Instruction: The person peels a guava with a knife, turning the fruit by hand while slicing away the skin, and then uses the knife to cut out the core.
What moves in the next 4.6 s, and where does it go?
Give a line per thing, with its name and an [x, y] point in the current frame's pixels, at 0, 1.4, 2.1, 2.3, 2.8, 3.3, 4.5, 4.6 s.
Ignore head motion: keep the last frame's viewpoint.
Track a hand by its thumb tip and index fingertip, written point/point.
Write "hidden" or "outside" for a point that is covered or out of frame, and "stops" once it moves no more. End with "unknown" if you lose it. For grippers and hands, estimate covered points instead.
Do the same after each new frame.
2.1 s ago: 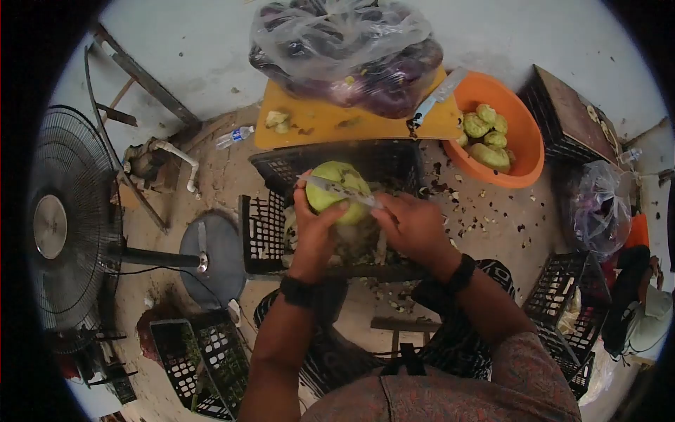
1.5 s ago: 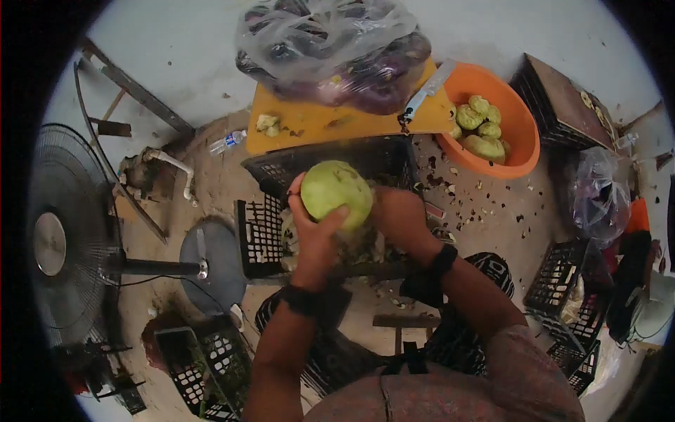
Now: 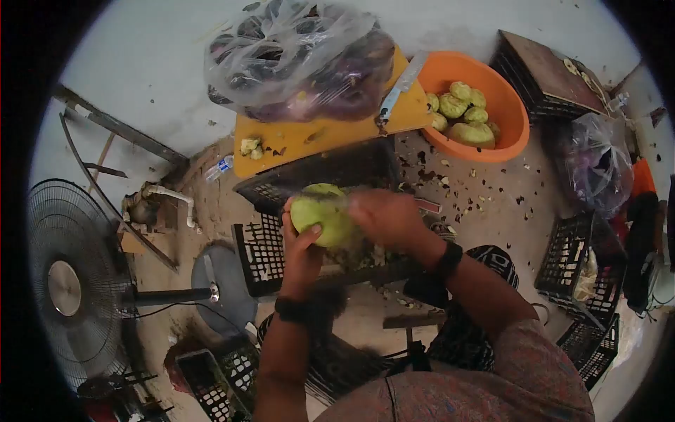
pointed steel knife with dark handle: [329, 198] [334, 180] [312, 222] [314, 224] [315, 216] [314, 216] [332, 181] [339, 166]
left hand: [316, 228]/[304, 195] [319, 216]/[298, 198] [276, 211]/[300, 190] [278, 210]/[304, 189] [279, 216]/[304, 199] [278, 218]/[299, 199] [289, 205]/[308, 194] [294, 204]/[306, 193]
right hand: [352, 209]/[358, 204] [355, 205]/[362, 205] [349, 231]/[344, 214] [347, 235]/[351, 219] [353, 223]/[350, 209] [348, 229]/[356, 217] [333, 214]/[340, 194] [342, 199]/[347, 190]

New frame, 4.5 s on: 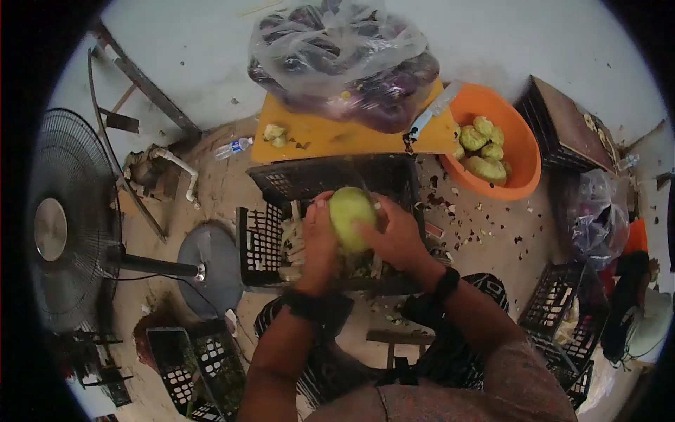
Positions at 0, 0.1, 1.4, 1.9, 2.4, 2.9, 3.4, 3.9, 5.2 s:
large round green guava: [352, 218] [356, 211] [339, 201] [338, 207] [328, 213] [318, 207] [327, 213] [333, 219] [333, 224]
pointed steel knife with dark handle: [365, 186] [374, 173] [338, 213] [340, 211] [371, 180] [343, 222] [345, 221] [357, 201] [339, 235]
left hand: [315, 200]/[335, 193] [320, 199]/[334, 191] [299, 195]/[333, 180] [297, 195]/[332, 182] [285, 200]/[320, 186] [275, 199]/[319, 184] [285, 197]/[329, 186] [292, 199]/[335, 190] [291, 202]/[331, 197]
right hand: [360, 218]/[368, 200] [372, 205]/[374, 198] [375, 228]/[369, 203] [375, 227]/[374, 207] [395, 203]/[395, 188] [379, 235]/[373, 216] [381, 237]/[379, 214] [388, 221]/[386, 202] [375, 243]/[370, 223]

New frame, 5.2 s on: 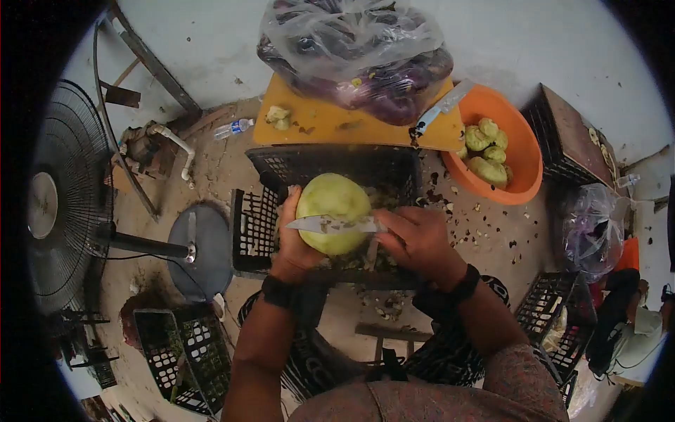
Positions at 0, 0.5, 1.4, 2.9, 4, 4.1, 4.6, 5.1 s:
large round green guava: [334, 213] [331, 211] [312, 193] [330, 199] [319, 186] [329, 189] [334, 194] [339, 199]
pointed steel knife with dark handle: [342, 225] [385, 177] [388, 215] hidden [340, 213] [333, 215] [334, 208] [365, 176]
left hand: [293, 187]/[334, 185] [291, 188]/[335, 183] [266, 187]/[310, 170] [283, 189]/[331, 173] [278, 183]/[313, 168] [288, 184]/[322, 171] [295, 186]/[333, 176] [301, 186]/[339, 176]
right hand: [379, 236]/[376, 215] [403, 200]/[409, 189] [399, 252]/[403, 246] [372, 229]/[377, 220] [368, 244]/[370, 227] [365, 243]/[367, 221] [367, 236]/[371, 221] [384, 204]/[384, 193]

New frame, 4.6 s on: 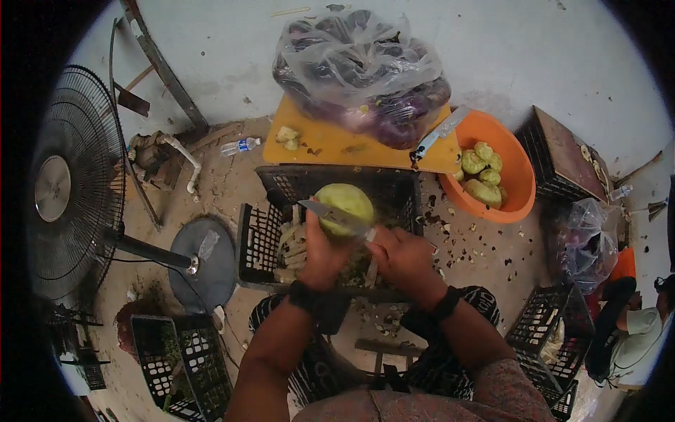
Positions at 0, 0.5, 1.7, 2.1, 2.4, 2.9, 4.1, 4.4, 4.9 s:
large round green guava: [344, 209] [348, 213] [320, 203] [324, 207] [330, 216] [337, 229] [335, 204] stops
pointed steel knife with dark handle: [344, 220] [373, 193] [361, 230] [374, 238] [381, 249] [375, 261] [371, 236] [377, 233] [367, 235]
left hand: [309, 200]/[343, 193] [315, 200]/[348, 193] [301, 201]/[316, 184] [306, 191]/[310, 183] [326, 203]/[321, 188] [338, 215]/[335, 201] [324, 203]/[319, 194] [327, 200]/[322, 195] [334, 204]/[326, 198]
right hand: [374, 247]/[377, 233] [390, 217]/[389, 208] [391, 252]/[381, 252] [402, 254]/[400, 260] [411, 259]/[411, 263] [409, 267]/[409, 273] [393, 256]/[388, 265] [403, 249]/[407, 265] [386, 255]/[384, 266]

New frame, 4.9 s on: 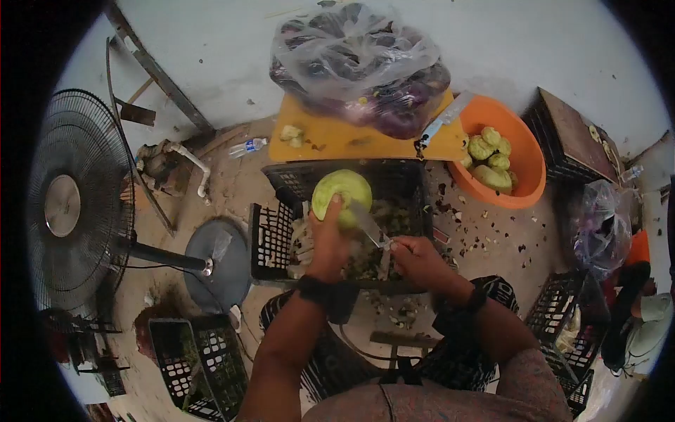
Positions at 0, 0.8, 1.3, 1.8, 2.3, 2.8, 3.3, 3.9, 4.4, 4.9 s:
large round green guava: [342, 198] [356, 198] [372, 201] [379, 201] [375, 199] [364, 199] [359, 196] [362, 199] [358, 197] [355, 198]
pointed steel knife with dark handle: [371, 227] [385, 224] [393, 226] [412, 222] [399, 224] [389, 226] [387, 228] [395, 222] [384, 221] [387, 222]
left hand: [337, 198]/[330, 193] [350, 209]/[348, 195] [371, 219]/[360, 193] [368, 195]/[362, 190] [371, 199]/[353, 186] [358, 199]/[344, 188] [361, 203]/[339, 186] [352, 193]/[347, 183] [368, 218]/[348, 189] [344, 190]/[344, 184]
right hand: [391, 246]/[390, 258] [401, 244]/[405, 252] [409, 259]/[406, 249] [434, 239]/[433, 255] [413, 243]/[413, 260] [407, 243]/[400, 257] [404, 244]/[396, 260] [419, 238]/[417, 250] [399, 241]/[393, 256] [409, 245]/[408, 253]

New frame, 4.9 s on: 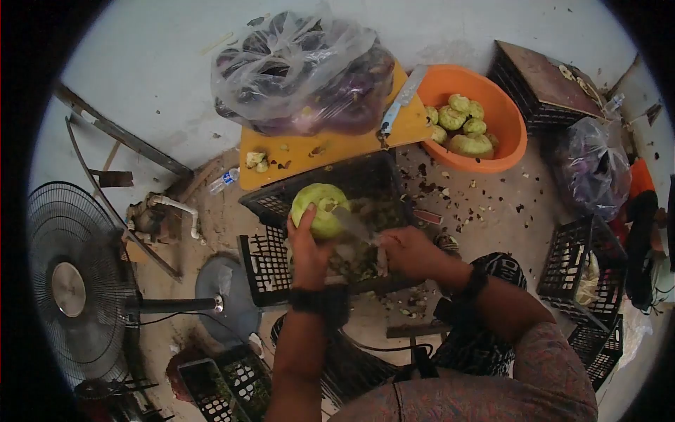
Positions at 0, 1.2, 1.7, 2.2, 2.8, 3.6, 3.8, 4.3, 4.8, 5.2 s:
large round green guava: [321, 211] [321, 209] [318, 202] [318, 210] [340, 220] [318, 214] [319, 215] [318, 216] [344, 223] [342, 223]
pointed steel knife with dark handle: [356, 227] [351, 228] [342, 226] [358, 198] [371, 170] [359, 216] [363, 215] [366, 211] [353, 230] [358, 226]
left hand: [307, 206]/[308, 199] [308, 210]/[301, 208] [302, 208]/[303, 198] [297, 213]/[305, 199] [320, 222]/[328, 205] [288, 210]/[310, 196] [290, 210]/[312, 196] [285, 211]/[306, 195] [303, 209]/[335, 199] [302, 208]/[336, 198]
right hand: [383, 245]/[386, 252] [375, 243]/[374, 257] [367, 243]/[361, 255] [379, 218]/[381, 218] [374, 197]/[379, 195] [388, 230]/[393, 219] [391, 227]/[401, 220] [395, 224]/[402, 214] [383, 240]/[393, 234] [390, 236]/[399, 227]

